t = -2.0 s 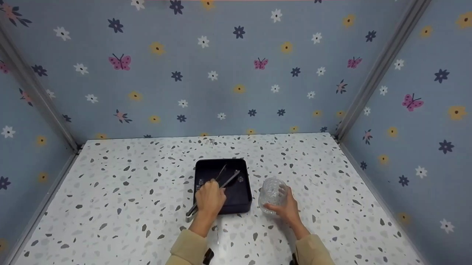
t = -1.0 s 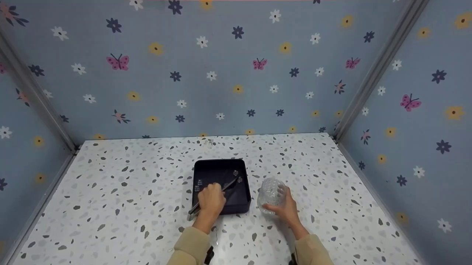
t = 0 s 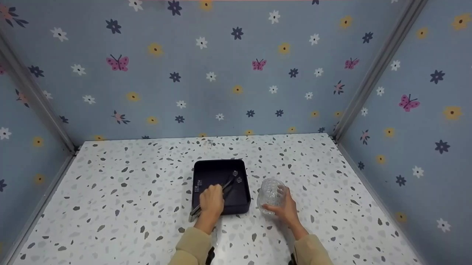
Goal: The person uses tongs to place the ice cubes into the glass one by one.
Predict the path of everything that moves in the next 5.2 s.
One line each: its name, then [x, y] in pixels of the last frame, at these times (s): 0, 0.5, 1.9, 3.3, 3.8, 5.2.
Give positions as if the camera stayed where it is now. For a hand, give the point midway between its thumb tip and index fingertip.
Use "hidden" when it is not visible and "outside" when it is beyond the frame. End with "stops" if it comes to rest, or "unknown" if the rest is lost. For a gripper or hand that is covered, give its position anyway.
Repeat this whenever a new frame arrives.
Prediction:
metal tongs: [215, 196] [215, 196] [218, 190] [241, 190] [248, 191] [237, 187]
left hand: [214, 191] [213, 190] [219, 184] [246, 184] [252, 185] [240, 177]

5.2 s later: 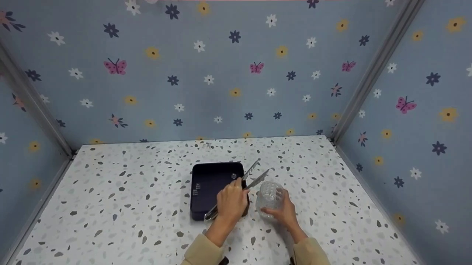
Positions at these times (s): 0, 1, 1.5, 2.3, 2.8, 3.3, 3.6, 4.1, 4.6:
metal tongs: [235, 191] [220, 195] [217, 196] [218, 198] [218, 196] [217, 193] stops
left hand: [239, 180] [223, 184] [220, 188] [220, 191] [220, 190] [219, 186] stops

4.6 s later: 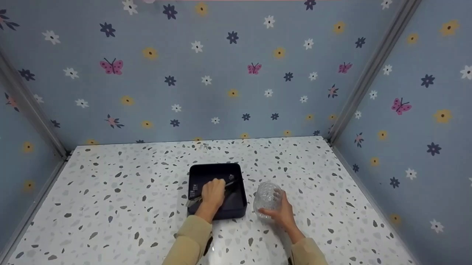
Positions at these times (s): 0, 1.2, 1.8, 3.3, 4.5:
metal tongs: [212, 193] [208, 189] [209, 190] [235, 194] [238, 193]
clear ice cube: hidden [230, 175] [233, 173] [264, 178] hidden
left hand: [215, 185] [210, 182] [212, 181] [241, 187] [243, 183]

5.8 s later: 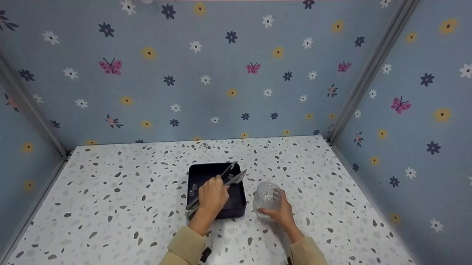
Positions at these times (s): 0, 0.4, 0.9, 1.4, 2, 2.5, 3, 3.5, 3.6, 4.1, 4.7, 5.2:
clear ice cube: [230, 177] [230, 177] [230, 177] [230, 177] [230, 177] [230, 177] hidden hidden hidden hidden [234, 169] [244, 169]

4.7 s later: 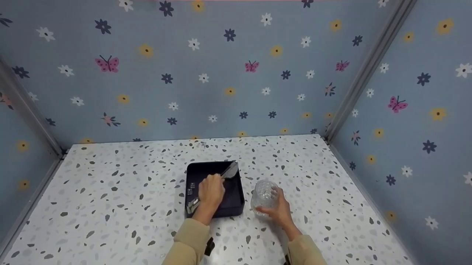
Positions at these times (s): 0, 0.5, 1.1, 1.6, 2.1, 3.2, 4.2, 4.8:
metal tongs: [213, 186] [220, 187] [228, 192] [237, 193] [241, 192] [220, 196] [197, 197] [189, 195]
clear ice cube: [232, 168] [242, 167] [254, 174] [264, 175] hidden hidden hidden hidden
left hand: [216, 176] [224, 178] [234, 183] [242, 188] [246, 182] [226, 183] [201, 185] [192, 184]

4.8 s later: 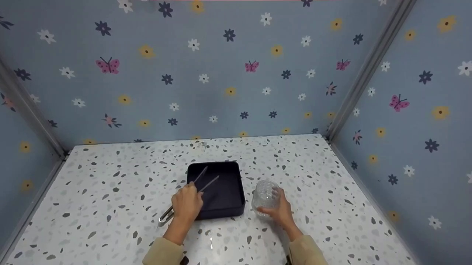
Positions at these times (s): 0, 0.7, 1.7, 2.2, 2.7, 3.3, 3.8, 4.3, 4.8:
metal tongs: [190, 196] [186, 196] [186, 197] [184, 198] [184, 198] [184, 196] [189, 194] [203, 193] [219, 194]
clear ice cube: hidden hidden hidden hidden hidden hidden [210, 170] [226, 168] [243, 169]
left hand: [192, 185] [189, 187] [187, 190] [186, 188] [185, 188] [185, 188] [192, 184] [207, 183] [225, 181]

